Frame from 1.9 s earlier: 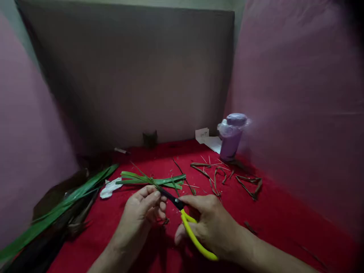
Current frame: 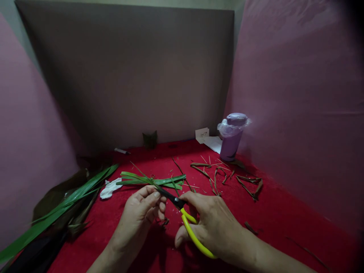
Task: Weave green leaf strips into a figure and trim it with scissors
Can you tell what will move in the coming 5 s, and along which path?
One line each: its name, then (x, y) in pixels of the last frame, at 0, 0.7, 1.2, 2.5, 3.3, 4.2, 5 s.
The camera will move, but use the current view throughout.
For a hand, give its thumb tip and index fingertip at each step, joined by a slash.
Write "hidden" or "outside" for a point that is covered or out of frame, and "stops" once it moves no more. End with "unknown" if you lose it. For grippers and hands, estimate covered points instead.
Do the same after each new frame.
yellow-handled scissors: (185, 215) (185, 215) (188, 207) (192, 203) (186, 215) stops
right hand: (172, 246)/(182, 211) (175, 230)/(182, 214) (178, 223)/(183, 207) (180, 214)/(181, 195) (175, 251)/(180, 206) (175, 235)/(183, 214) (177, 228)/(183, 213)

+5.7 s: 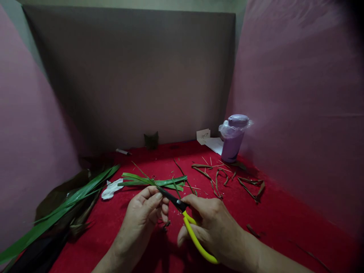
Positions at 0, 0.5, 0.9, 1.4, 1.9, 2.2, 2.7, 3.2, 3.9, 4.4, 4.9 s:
left hand: (165, 194)/(161, 192) (163, 194)/(160, 192) (163, 193)/(160, 192) (164, 194)/(161, 193) (164, 194)/(162, 194) (165, 194)/(163, 194) (164, 194)/(162, 194) (165, 195)/(162, 194) (168, 198)/(165, 198) (169, 198)/(167, 199) (160, 193)/(159, 190)
right hand: (180, 232)/(183, 216) (180, 229)/(182, 213) (173, 250)/(182, 214) (176, 236)/(182, 213) (178, 229)/(183, 215) (182, 225)/(182, 212) (180, 225)/(181, 216) (175, 243)/(184, 220) (177, 230)/(183, 217) (182, 227)/(182, 216) (186, 224)/(178, 213)

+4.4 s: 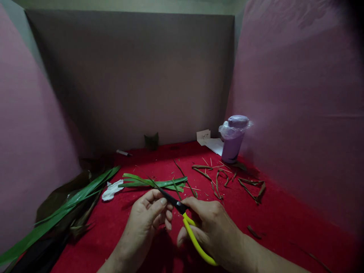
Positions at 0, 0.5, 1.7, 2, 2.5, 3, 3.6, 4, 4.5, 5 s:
thin green leaf strip with stiff rib: (164, 195) (158, 191) stops
left hand: (169, 199)/(167, 200) (161, 194)/(160, 191) (156, 189)/(153, 190) (157, 188)/(154, 190) (158, 190)/(154, 192) (158, 190)/(154, 190) (159, 189)/(156, 191) stops
right hand: (183, 228)/(182, 217) (186, 226)/(179, 214) (173, 253)/(179, 212) (174, 247)/(180, 216) (178, 235)/(179, 221) (176, 246)/(181, 216) (177, 239)/(180, 216) (180, 233)/(183, 221) (181, 231)/(180, 220) (181, 228)/(184, 223)

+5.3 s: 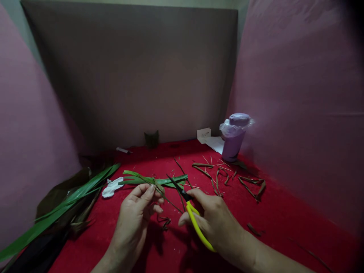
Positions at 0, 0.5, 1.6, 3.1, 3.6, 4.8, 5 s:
yellow-handled scissors: (190, 208) (190, 206) (200, 190) (203, 188) (202, 190) (187, 208) (187, 214)
thin green leaf strip with stiff rib: (159, 190) (159, 195) (180, 196) (182, 204) (191, 230) (170, 206) (171, 205)
left hand: (157, 187)/(156, 189) (157, 188)/(155, 190) (163, 215)/(164, 208) (177, 214)/(183, 209) (196, 224)/(192, 235) (169, 196)/(167, 202) (170, 196)/(168, 199)
right hand: (184, 214)/(184, 204) (179, 224)/(183, 204) (194, 208)/(182, 193) (190, 196)/(193, 180) (188, 206)/(188, 186) (172, 227)/(179, 199) (175, 246)/(180, 208)

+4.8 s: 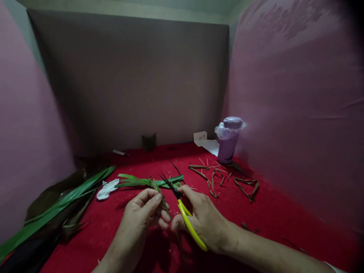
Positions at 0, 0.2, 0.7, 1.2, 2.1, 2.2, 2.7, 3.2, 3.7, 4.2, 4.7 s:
yellow-handled scissors: (182, 207) (182, 213) (183, 217) (183, 219) (182, 221) (182, 221) (182, 221) (183, 220) (183, 220) (185, 218) (190, 205)
thin green leaf strip with stiff rib: (166, 205) (166, 204) (170, 206) (171, 208) (170, 209) (170, 209) (171, 206) (172, 206) (173, 207) (173, 208) (174, 210)
left hand: (164, 195)/(163, 200) (165, 195)/(164, 198) (171, 201)/(172, 205) (173, 202)/(175, 206) (167, 199)/(166, 204) (168, 197)/(166, 203) (170, 200)/(171, 205) (173, 200)/(171, 204) (173, 200)/(171, 205) (169, 199)/(169, 204) (170, 199)/(170, 203)
right hand: (168, 226)/(175, 198) (170, 245)/(176, 207) (169, 251)/(178, 218) (169, 239)/(179, 223) (168, 249)/(177, 222) (167, 254)/(178, 222) (171, 258)/(179, 223) (168, 254)/(179, 223) (171, 243)/(179, 225) (173, 229)/(180, 222) (175, 216)/(179, 205)

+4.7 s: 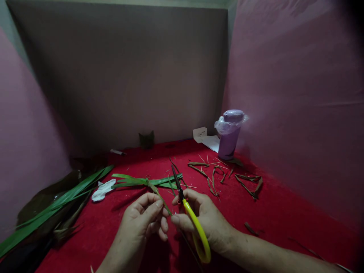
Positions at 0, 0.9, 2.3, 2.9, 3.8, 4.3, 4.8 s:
left hand: (165, 200)/(165, 205) (167, 202)/(171, 203) (166, 202)/(167, 206) (170, 206)/(166, 208) (170, 206)/(166, 210) stops
right hand: (170, 220)/(175, 206) (171, 229)/(173, 206) (174, 222)/(173, 203) (172, 226)/(175, 203) (171, 232)/(175, 204) (172, 230)/(175, 204) (172, 236)/(174, 205)

